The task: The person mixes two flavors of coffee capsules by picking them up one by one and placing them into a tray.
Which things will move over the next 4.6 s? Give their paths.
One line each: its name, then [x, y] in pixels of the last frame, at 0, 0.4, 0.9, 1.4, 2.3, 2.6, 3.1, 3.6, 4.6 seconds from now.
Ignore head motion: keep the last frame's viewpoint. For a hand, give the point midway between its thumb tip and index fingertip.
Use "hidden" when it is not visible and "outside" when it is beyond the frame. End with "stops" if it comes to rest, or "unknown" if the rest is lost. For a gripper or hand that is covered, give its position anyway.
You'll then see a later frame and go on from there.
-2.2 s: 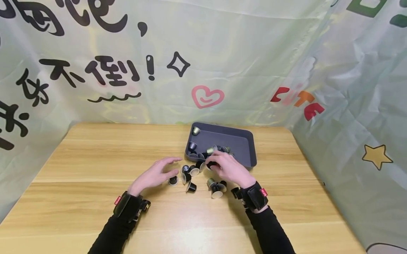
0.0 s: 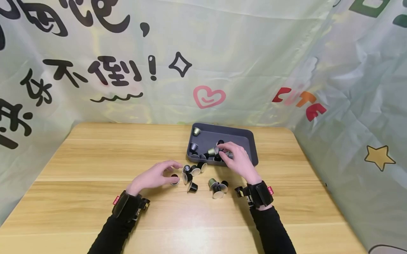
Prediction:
black coffee capsule: [174, 179] [175, 179] [175, 179] [175, 179] [178, 163] [183, 155] [200, 148] [196, 139] [196, 139]
left hand: [183, 174] [180, 180] [179, 179] [179, 180] [182, 164] [189, 157] [200, 148] [189, 160] [186, 166]
right hand: [222, 150] [220, 152] [221, 152] [222, 151] [221, 154] [221, 153] [222, 154] [220, 155] [214, 175]

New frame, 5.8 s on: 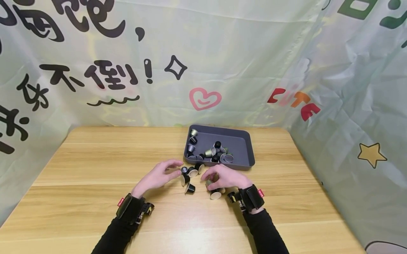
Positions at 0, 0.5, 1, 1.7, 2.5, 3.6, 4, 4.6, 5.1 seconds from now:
green coffee capsule: [209, 184] [208, 184] [208, 179] [208, 168] [212, 158] [210, 162] stops
right hand: [208, 186] [207, 185] [206, 180] [207, 168] [212, 157] [210, 160] stops

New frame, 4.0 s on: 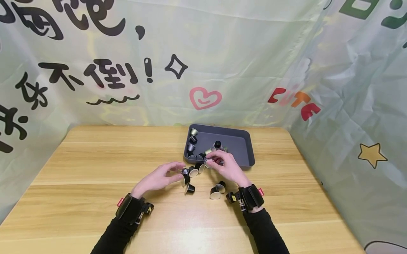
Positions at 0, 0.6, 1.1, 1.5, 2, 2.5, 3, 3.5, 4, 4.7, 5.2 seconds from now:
green coffee capsule: [209, 163] [209, 164] [209, 164] [208, 164] [207, 165] [206, 165] [205, 163] [204, 162] [207, 160] [209, 146] [205, 146]
right hand: [209, 162] [209, 162] [210, 162] [209, 162] [208, 163] [208, 163] [207, 161] [206, 160] [209, 158] [211, 144] [210, 141]

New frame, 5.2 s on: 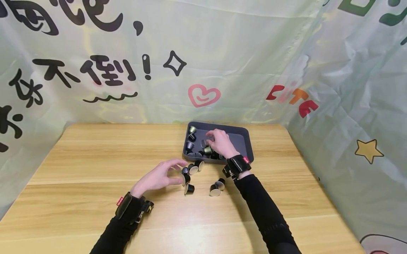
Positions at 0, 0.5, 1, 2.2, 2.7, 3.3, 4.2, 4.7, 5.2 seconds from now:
black coffee capsule: [189, 189] [189, 189] [189, 189] [189, 191] [188, 192] [187, 193] [192, 183] [191, 175] [192, 168]
left hand: [188, 174] [193, 185] [193, 192] [190, 193] [190, 195] [193, 198] [200, 187] [199, 177] [198, 170]
right hand: [210, 139] [222, 144] [222, 146] stops

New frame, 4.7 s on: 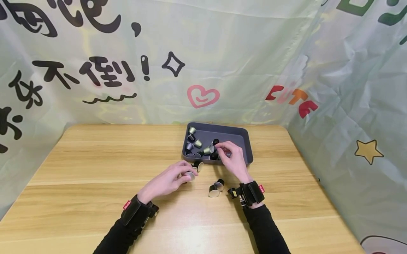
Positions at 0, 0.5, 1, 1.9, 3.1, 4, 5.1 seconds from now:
black coffee capsule: [189, 176] [190, 169] [188, 165] [186, 164] [186, 164] [184, 167] [183, 169]
left hand: [197, 178] [196, 171] [195, 167] [193, 165] [192, 166] [191, 168] [189, 169]

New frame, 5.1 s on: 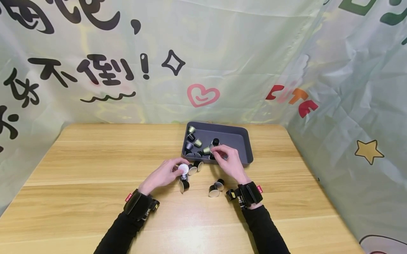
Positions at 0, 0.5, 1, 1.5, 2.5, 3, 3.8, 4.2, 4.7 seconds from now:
black coffee capsule: [183, 169] [182, 171] [183, 173] [183, 171] [183, 164] [184, 162] [195, 154] stops
black coffee capsule: [184, 186] [186, 190] [198, 201] stops
left hand: [189, 169] [188, 171] [188, 171] [188, 170] [188, 164] [188, 161] [185, 152] [182, 162] [184, 164]
right hand: [216, 152] [216, 152] [216, 152] [216, 152] [216, 152] [216, 152] [217, 151] [216, 153] [207, 171]

